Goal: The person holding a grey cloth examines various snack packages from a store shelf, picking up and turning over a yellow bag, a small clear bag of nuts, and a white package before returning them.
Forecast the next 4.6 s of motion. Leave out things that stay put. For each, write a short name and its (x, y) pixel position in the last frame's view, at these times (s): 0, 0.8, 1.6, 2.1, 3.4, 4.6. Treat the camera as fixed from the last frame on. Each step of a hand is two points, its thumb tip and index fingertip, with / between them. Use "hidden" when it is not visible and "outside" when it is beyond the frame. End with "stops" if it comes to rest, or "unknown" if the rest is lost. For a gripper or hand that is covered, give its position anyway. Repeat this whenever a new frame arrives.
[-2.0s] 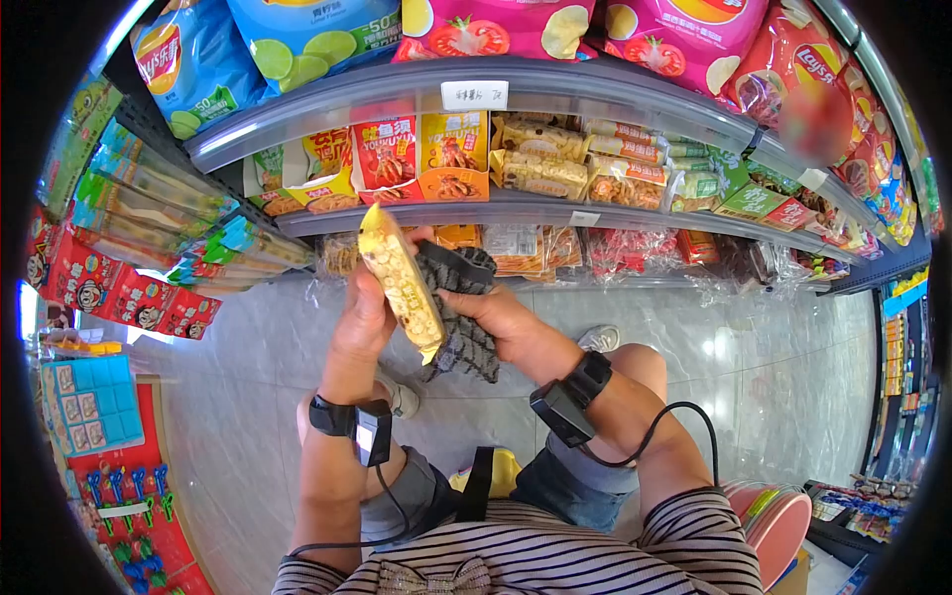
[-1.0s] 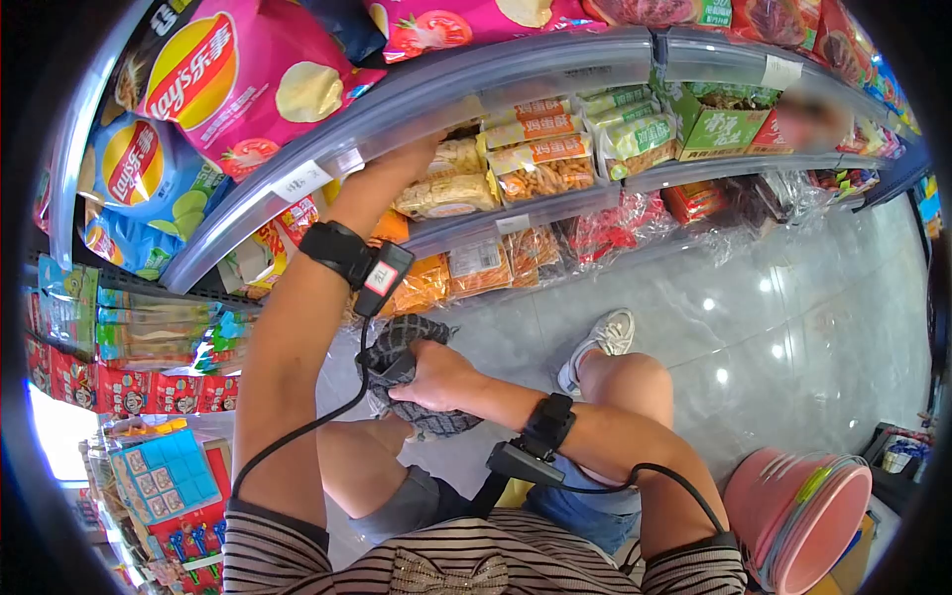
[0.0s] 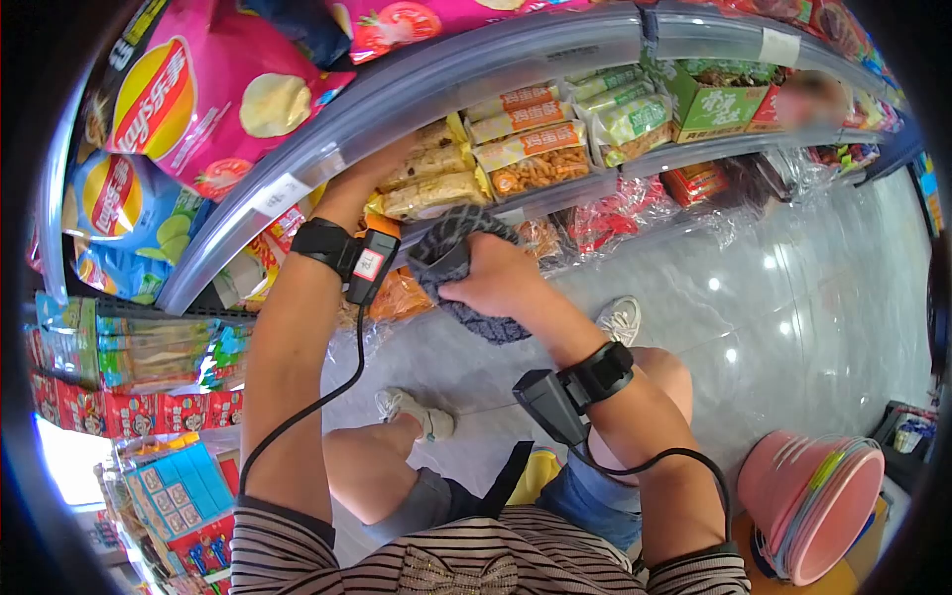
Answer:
grey checked cloth: (461, 271) (464, 270) (381, 313) (377, 333) (375, 329) (393, 344)
yellow snack pack: hidden (439, 163) (362, 365) (374, 372) (291, 344) (289, 342)
left hand: (424, 115)/(417, 92) (414, 190)/(403, 156) (364, 359)/(349, 329) (386, 390)/(373, 356) (279, 341)/(281, 321) (256, 350)/(285, 317)
right hand: (447, 290)/(467, 262) (456, 306)/(473, 273) (363, 328)/(373, 295) (352, 324)/(365, 303) (359, 327)/(359, 300) (413, 367)/(414, 347)

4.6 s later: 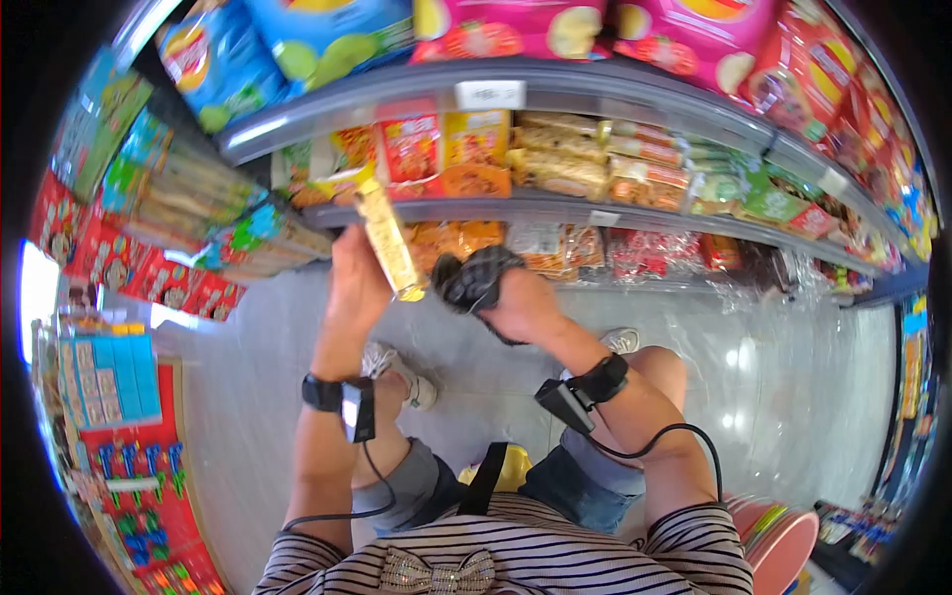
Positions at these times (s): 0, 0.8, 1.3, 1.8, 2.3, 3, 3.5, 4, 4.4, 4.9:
grey checked cloth: (476, 283) (498, 312) (512, 304) (502, 301) (509, 304) (528, 296) (537, 264) (535, 257) (463, 278) (483, 276)
yellow snack pack: (388, 235) (575, 125) hidden hidden hidden hidden hidden hidden hidden hidden
yellow snack pack: hidden hidden hidden hidden hidden hidden (604, 132) (404, 254) (444, 337) (447, 323)
left hand: (349, 226)/(390, 210) (569, 104)/(573, 86) unknown
right hand: (489, 311)/(494, 293) (501, 334)/(501, 324) (518, 326)/(516, 317) (512, 324)/(510, 313) (513, 326)/(514, 317) (528, 320)/(529, 313) (539, 282)/(537, 276) (527, 274)/(546, 256) (461, 299)/(466, 261) (471, 262)/(473, 241)

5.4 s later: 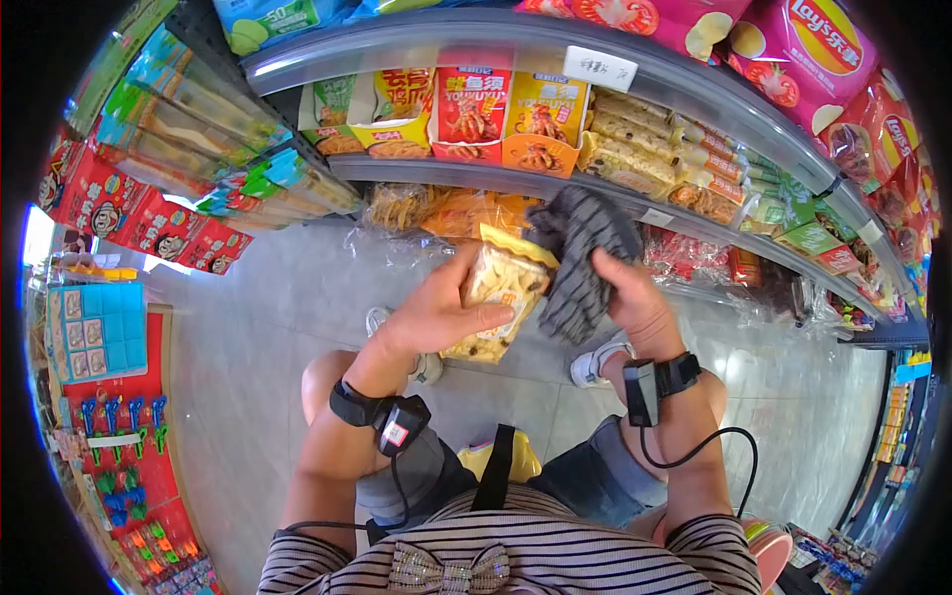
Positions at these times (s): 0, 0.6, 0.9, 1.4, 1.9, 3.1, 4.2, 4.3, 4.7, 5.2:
grey checked cloth: (583, 257) (574, 256) (591, 234) (550, 233) (597, 222) (539, 248) (521, 265) (525, 266) (577, 255) (542, 253)
yellow snack pack: (498, 297) (509, 264) (500, 289) (494, 291) (473, 261) (449, 225) (438, 207) (441, 208) (402, 196) (464, 196)
left hand: (507, 314)/(503, 256) (517, 255)/(505, 212) (499, 254)/(534, 276) (509, 290)/(522, 269) (419, 216)/(498, 228) (426, 199)/(436, 182) (440, 193)/(443, 171) (447, 197)/(445, 173) (387, 183)/(384, 161) (490, 211)/(479, 183)
right hand: (589, 255)/(577, 228) (572, 246)/(573, 213) (593, 231)/(586, 203) (533, 222)/(539, 199) (597, 206)/(597, 177) (547, 241)/(537, 217) (513, 258)/(506, 231) (515, 258)/(509, 231) (580, 235)/(564, 213) (535, 238)/(529, 217)

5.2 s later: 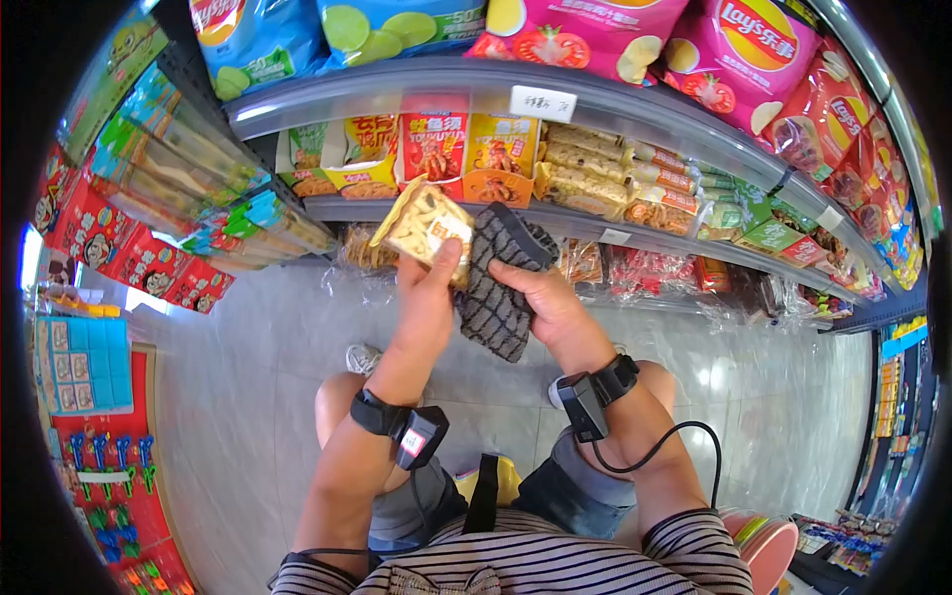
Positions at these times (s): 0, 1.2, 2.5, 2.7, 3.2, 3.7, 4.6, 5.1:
grey checked cloth: (503, 278) (510, 307) (502, 303) (499, 301) (497, 293) (498, 296) (494, 317) (537, 342)
clear snack pack with orange label: (660, 210) (660, 210) (660, 210) (660, 210) (660, 210) (660, 210) (711, 241) (539, 286)
left hand: (452, 242)/(442, 218) (594, 133)/(607, 120) (597, 116)/(599, 100) (608, 121)/(610, 104) (618, 128)/(618, 107) (660, 180)/(650, 139) (694, 233)/(721, 215) (562, 299)/(548, 267)
right hand: (495, 264)/(489, 246) (504, 328)/(519, 323) (497, 336)/(515, 329) (491, 336)/(511, 327) (488, 333)/(501, 324) (492, 338)/(502, 329) (489, 343)/(492, 327) (494, 328)/(498, 300)

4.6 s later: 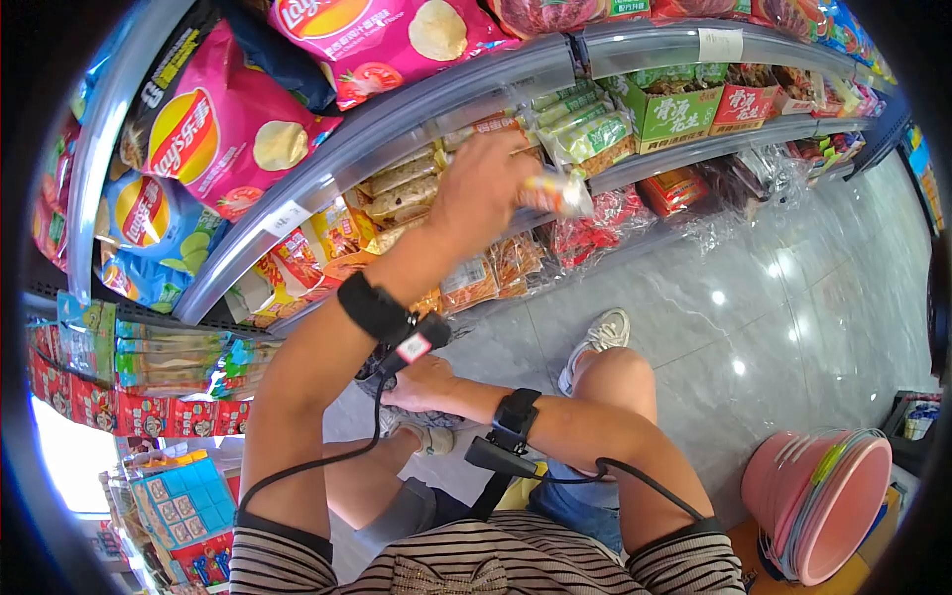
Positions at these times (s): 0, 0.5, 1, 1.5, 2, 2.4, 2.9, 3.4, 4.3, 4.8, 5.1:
grey checked cloth: (390, 372) (451, 372) (404, 316) (370, 338) (384, 363) (372, 358) (362, 330) (362, 335) (340, 370) (367, 360) (384, 362)
clear snack pack with orange label: (547, 192) (370, 348) (354, 354) (362, 351) (403, 392) (382, 388) (342, 354) (341, 348) (317, 344) (332, 332) (317, 331)
left hand: (519, 199)/(529, 160) (365, 362)/(367, 331) (338, 383)/(340, 352) (352, 378)/(348, 345) (390, 399)/(390, 376) (368, 409)/(370, 364) (315, 349)/(325, 337) (320, 343)/(325, 325) (293, 351)/(291, 334) (318, 347)/(324, 333) (320, 344)/(304, 327)
right hand: (386, 397)/(399, 378) (402, 378)/(408, 349) (395, 297)/(398, 283) (361, 343)/(364, 313) (359, 355)/(378, 339) (352, 333)/(358, 328) (371, 281)/(356, 283) (338, 349)/(340, 327) (322, 384)/(325, 346) (339, 378)/(346, 344) (344, 373)/(352, 347)

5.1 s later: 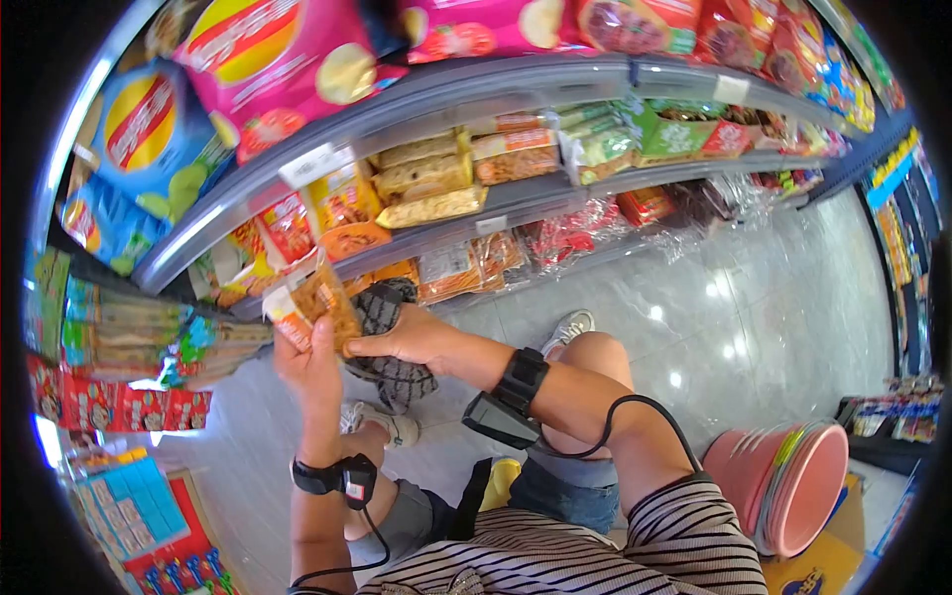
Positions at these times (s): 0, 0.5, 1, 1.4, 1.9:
grey checked cloth: (393, 342) (434, 401) (406, 381) (386, 377) (390, 366)
clear snack pack with orange label: (312, 305) (561, 214) (526, 171) (529, 173) (519, 180)
left hand: (324, 317)/(305, 297) (564, 230)/(553, 194) (540, 190)/(528, 161) (550, 190)/(541, 151) (517, 158)/(511, 124)
right hand: (351, 352)/(352, 326) (387, 403)/(371, 363) (389, 419)/(390, 374) (374, 424)/(376, 382) (365, 403)/(376, 370)

